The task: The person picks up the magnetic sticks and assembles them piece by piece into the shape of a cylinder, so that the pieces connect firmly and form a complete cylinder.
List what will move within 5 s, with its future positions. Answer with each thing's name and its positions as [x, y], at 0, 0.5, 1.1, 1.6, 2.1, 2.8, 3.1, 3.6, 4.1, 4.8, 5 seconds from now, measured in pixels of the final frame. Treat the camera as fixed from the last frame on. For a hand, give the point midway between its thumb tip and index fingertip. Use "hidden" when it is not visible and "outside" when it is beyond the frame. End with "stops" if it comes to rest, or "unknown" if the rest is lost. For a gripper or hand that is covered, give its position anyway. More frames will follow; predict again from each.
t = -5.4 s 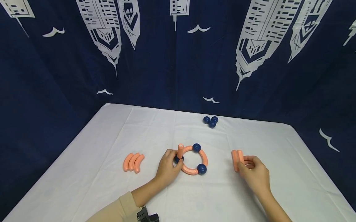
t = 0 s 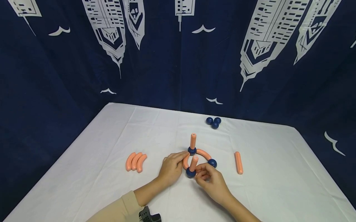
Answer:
straight peach magnetic stick: [194, 164] [191, 161] [191, 161] [190, 159] [188, 156] [184, 153] stops
straight peach magnetic stick: [239, 163] [239, 163] [239, 163] [239, 163] [239, 157] [237, 159] [237, 159] [232, 154] [223, 157] [217, 154] [215, 154]
left hand: [190, 156] [189, 159] [195, 166] [195, 166] [193, 163] [190, 160] stops
right hand: [198, 173] [197, 173] [208, 166] [228, 154] [238, 156] [241, 159] [241, 159] [235, 152] [226, 152] [220, 151] [218, 151]

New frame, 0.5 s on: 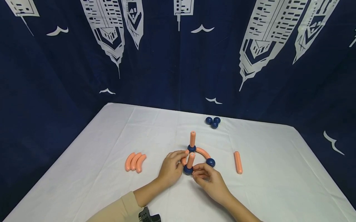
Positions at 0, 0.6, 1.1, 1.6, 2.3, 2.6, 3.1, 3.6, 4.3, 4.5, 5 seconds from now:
straight peach magnetic stick: [190, 161] [191, 161] [189, 159] [188, 156] [184, 153] stops
straight peach magnetic stick: [238, 162] [238, 162] [238, 162] [238, 156] [237, 158] [237, 158] [231, 153] [223, 157] [216, 154] [214, 154] [211, 154]
left hand: [189, 159] [195, 166] [194, 166] [193, 163] [189, 160] stops
right hand: [196, 173] [207, 166] [227, 154] [237, 155] [240, 159] [240, 158] [234, 152] [226, 152] [219, 151] [218, 151] [215, 152]

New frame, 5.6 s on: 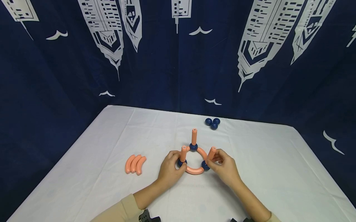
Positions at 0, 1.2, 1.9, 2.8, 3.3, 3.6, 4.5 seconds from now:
straight peach magnetic stick: [184, 154] [180, 151] [182, 142] [181, 139] stops
straight peach magnetic stick: [211, 155] [207, 158] [199, 162] [194, 160] stops
left hand: [189, 160] [184, 158] [186, 149] [191, 163] [198, 164] stops
right hand: [212, 158] [206, 166] [201, 172] [196, 170] [195, 169] [198, 169] [218, 142]

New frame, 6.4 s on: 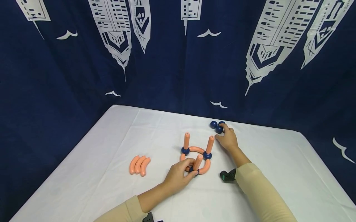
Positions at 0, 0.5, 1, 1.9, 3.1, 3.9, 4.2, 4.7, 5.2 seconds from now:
dark blue magnetic ball: [219, 129] [220, 131] [221, 132] [221, 136] [219, 141] [205, 152] [201, 153] stops
right hand: [223, 130] [223, 130] [225, 130] [225, 134] [222, 139] [208, 150] [205, 153] [202, 152] [201, 151]

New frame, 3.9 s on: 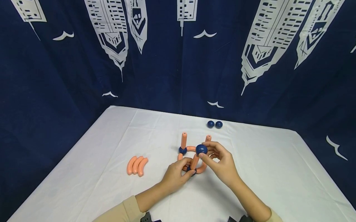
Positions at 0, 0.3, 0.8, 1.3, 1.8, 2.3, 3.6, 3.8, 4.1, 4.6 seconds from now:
straight peach magnetic stick: [184, 141] [184, 141] [184, 141] [184, 141] [184, 141] [184, 141] [197, 137] [199, 138] [201, 138] [203, 139]
straight peach magnetic stick: [195, 162] [194, 162] [193, 162] [193, 162] [193, 162] [193, 162] [190, 157] [188, 155] [186, 152] [185, 149]
dark blue magnetic ball: [201, 150] [198, 151] [196, 150] [195, 150] [195, 150] [195, 151] [192, 145] [190, 142] [189, 140] [187, 137]
left hand: [198, 167] [199, 167] [199, 167] [199, 167] [198, 166] [198, 166] [193, 163] [191, 161] [190, 159] [189, 155]
right hand: [205, 149] [201, 152] [199, 151] [198, 151] [217, 150] [209, 150] [214, 162] [213, 165] [212, 167] [208, 170]

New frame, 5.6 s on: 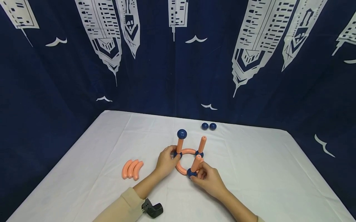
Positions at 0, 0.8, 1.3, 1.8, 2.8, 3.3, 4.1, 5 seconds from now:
left hand: [183, 151] [183, 151] [180, 157] [188, 168] [192, 171] stops
right hand: [197, 175] [196, 175] [195, 175] [191, 174] [210, 163] [218, 144] [220, 125] [216, 125]

